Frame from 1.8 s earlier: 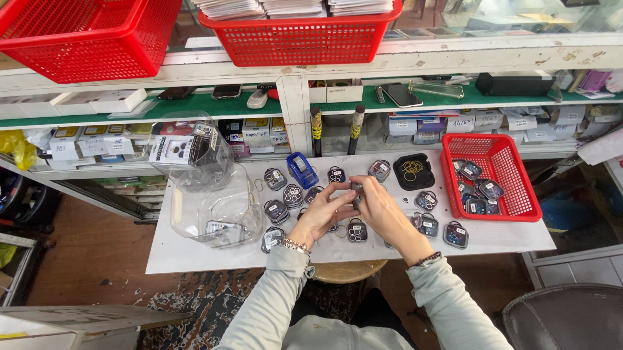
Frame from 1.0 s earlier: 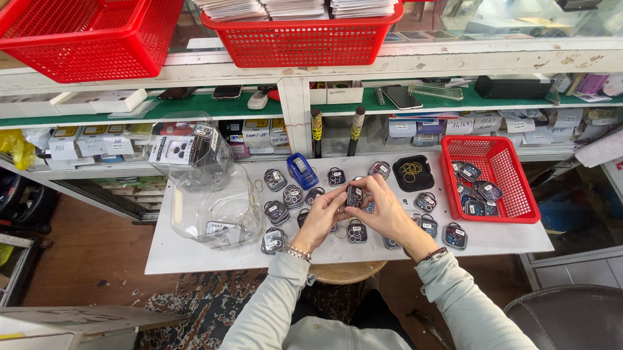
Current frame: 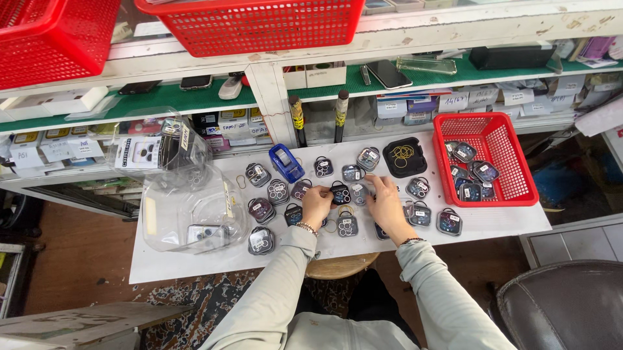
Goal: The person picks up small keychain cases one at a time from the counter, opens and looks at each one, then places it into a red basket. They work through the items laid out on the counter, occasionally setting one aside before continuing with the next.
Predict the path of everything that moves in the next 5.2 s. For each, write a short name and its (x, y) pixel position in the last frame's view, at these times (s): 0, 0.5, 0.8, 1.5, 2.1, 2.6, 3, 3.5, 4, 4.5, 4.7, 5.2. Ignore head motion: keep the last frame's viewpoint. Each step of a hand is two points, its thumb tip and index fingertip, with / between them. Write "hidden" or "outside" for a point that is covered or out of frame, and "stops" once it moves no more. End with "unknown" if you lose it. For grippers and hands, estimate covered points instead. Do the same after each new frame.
black keychain case with silver lens rings: (418, 188) (418, 188) (418, 188) (415, 184) (353, 188) (329, 198) (323, 185) (327, 188) stops
clear plastic case lid with label: (419, 187) (419, 187) (419, 187) (388, 186) (354, 186) (331, 193) (327, 183) hidden hidden hidden hidden hidden
left hand: (333, 190)/(333, 188) (332, 191)/(333, 189) (329, 196)/(328, 192) (327, 188)/(326, 185) (336, 185)/(349, 170) (310, 192)/(329, 184) (313, 189)/(320, 176) (306, 176)/(328, 186) (317, 184)/(322, 176) stops
right hand: (367, 197)/(366, 177) (351, 203)/(348, 198) (369, 203)/(370, 199) (410, 194)/(421, 174) (350, 205)/(347, 173) (322, 217)/(319, 183) (323, 206)/(326, 184) (335, 188)/(332, 173) stops

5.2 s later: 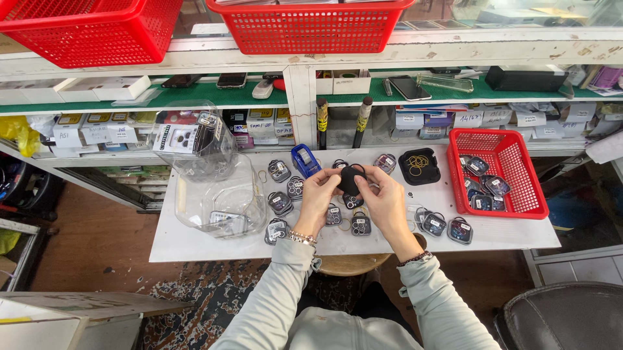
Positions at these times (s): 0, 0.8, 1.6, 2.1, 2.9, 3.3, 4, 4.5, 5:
left hand: (338, 176)/(343, 171) (343, 169)/(344, 167) (346, 175)/(345, 175) (325, 167)/(329, 168) (353, 184)/(353, 164) (359, 197)/(355, 162) (347, 188)/(354, 168) (358, 177)/(353, 170) (353, 179)/(352, 171)
right hand: (357, 178)/(358, 167) (360, 170)/(360, 159) (370, 176)/(365, 167) (367, 184)/(373, 178) (358, 194)/(367, 184) (364, 188)/(358, 163) (361, 187)/(358, 160) (364, 183)/(359, 170) (364, 185)/(362, 168)

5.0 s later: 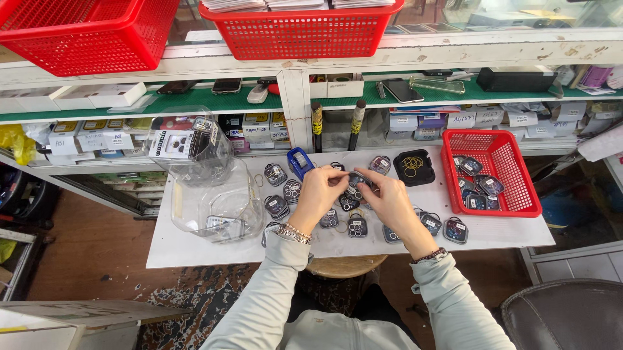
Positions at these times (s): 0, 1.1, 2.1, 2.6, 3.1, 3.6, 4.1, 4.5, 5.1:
black keychain case with silver lens rings: (354, 180) (358, 189) (356, 178) (358, 182) (354, 187) (362, 200) (393, 187) stops
clear plastic case lid with label: hidden (359, 189) (358, 178) (361, 180) (365, 182) (379, 210) hidden hidden hidden
left hand: (348, 180)/(347, 172) (347, 182)/(343, 183) (358, 197)/(355, 162) (353, 191)/(358, 173) (341, 192)/(351, 180) (349, 202)/(359, 194) (350, 186)/(359, 190) (344, 188)/(339, 179) (355, 206)/(349, 182)
right hand: (358, 186)/(356, 169) (364, 189)/(354, 174) (367, 185)/(360, 166) (357, 186)/(355, 169) (367, 196)/(370, 174) (377, 205)/(373, 202) (405, 184)/(404, 180) (403, 183)/(403, 179) (391, 187)/(397, 184)

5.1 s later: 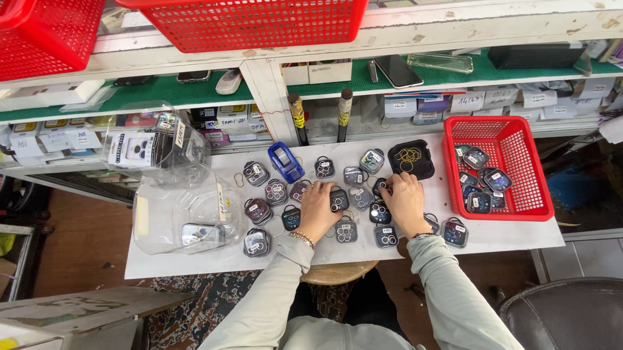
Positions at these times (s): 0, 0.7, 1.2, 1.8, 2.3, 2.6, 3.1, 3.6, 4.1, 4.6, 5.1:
right hand: (381, 189)/(388, 185) (344, 199)/(346, 191) (333, 200)/(336, 196) (354, 248)/(353, 247) (350, 209)/(346, 200) (366, 192)/(369, 182) (355, 201)/(353, 191) (372, 189)/(378, 185) (350, 209)/(347, 198) (363, 197)/(366, 192) (381, 186)/(383, 181)

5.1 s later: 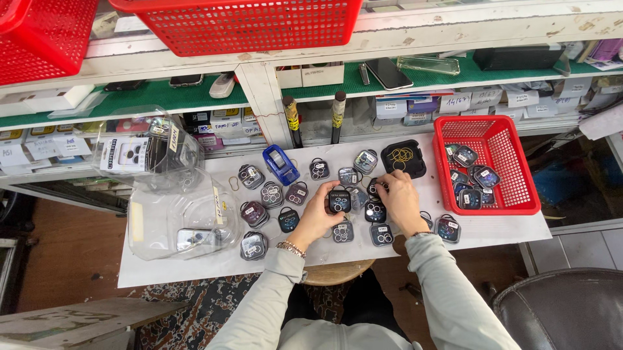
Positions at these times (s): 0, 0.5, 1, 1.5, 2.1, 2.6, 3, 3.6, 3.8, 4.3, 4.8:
black lens-ring case tray: (339, 201) (336, 207) (326, 191) (323, 205) stops
black keychain case with silver lens rings: (376, 187) (376, 187) (376, 187) (376, 187) (376, 187) (380, 182) (371, 181) (348, 193) (344, 197) stops
clear plastic case lid with label: (398, 201) (398, 201) (398, 201) (398, 201) (397, 194) (396, 189) (394, 187) (373, 195) (368, 211) (395, 194) (395, 194)
left hand: (344, 215)/(339, 184) (342, 226)/(340, 192) (336, 201)/(317, 181) (334, 213)/(311, 196) (368, 191)/(366, 185) (371, 178)/(371, 174) (357, 175)/(370, 172) (330, 184)/(345, 186) (326, 186)/(343, 190) (333, 187)/(348, 193) (333, 184)/(348, 191)
right hand: (377, 185)/(379, 180) (341, 218)/(342, 210) (377, 186)/(379, 183) (403, 195)/(409, 181) (393, 206)/(397, 181) (391, 198)/(397, 172) (373, 198)/(391, 169) (344, 215)/(365, 192) (360, 205)/(363, 196) (354, 203)/(355, 194) (365, 192)/(356, 187)

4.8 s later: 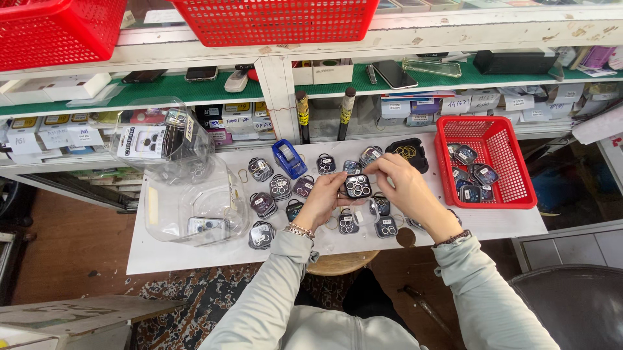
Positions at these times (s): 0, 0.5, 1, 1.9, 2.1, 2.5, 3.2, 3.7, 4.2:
black keychain case with silver lens rings: (357, 186) (348, 172) (353, 180) (397, 184) stops
labelled grey keychain case: (386, 227) (386, 227) (386, 227) (386, 227) (386, 227) (386, 227) (380, 219) (373, 226) (389, 201)
left hand: (343, 172)/(357, 179) (332, 162)/(346, 168) (338, 170)/(352, 175) (387, 177)/(388, 177) (389, 180)/(390, 178) (387, 187)/(389, 179) (380, 232)/(378, 209) (371, 220)/(368, 206) (384, 194)/(396, 189)
right hand: (377, 175)/(369, 171) (391, 196)/(377, 187) (394, 238)/(387, 216) (411, 189)/(408, 185) (411, 188)/(411, 183) (421, 185)/(420, 177) (391, 232)/(391, 209) (378, 241)/(379, 221) (401, 216)/(397, 185)

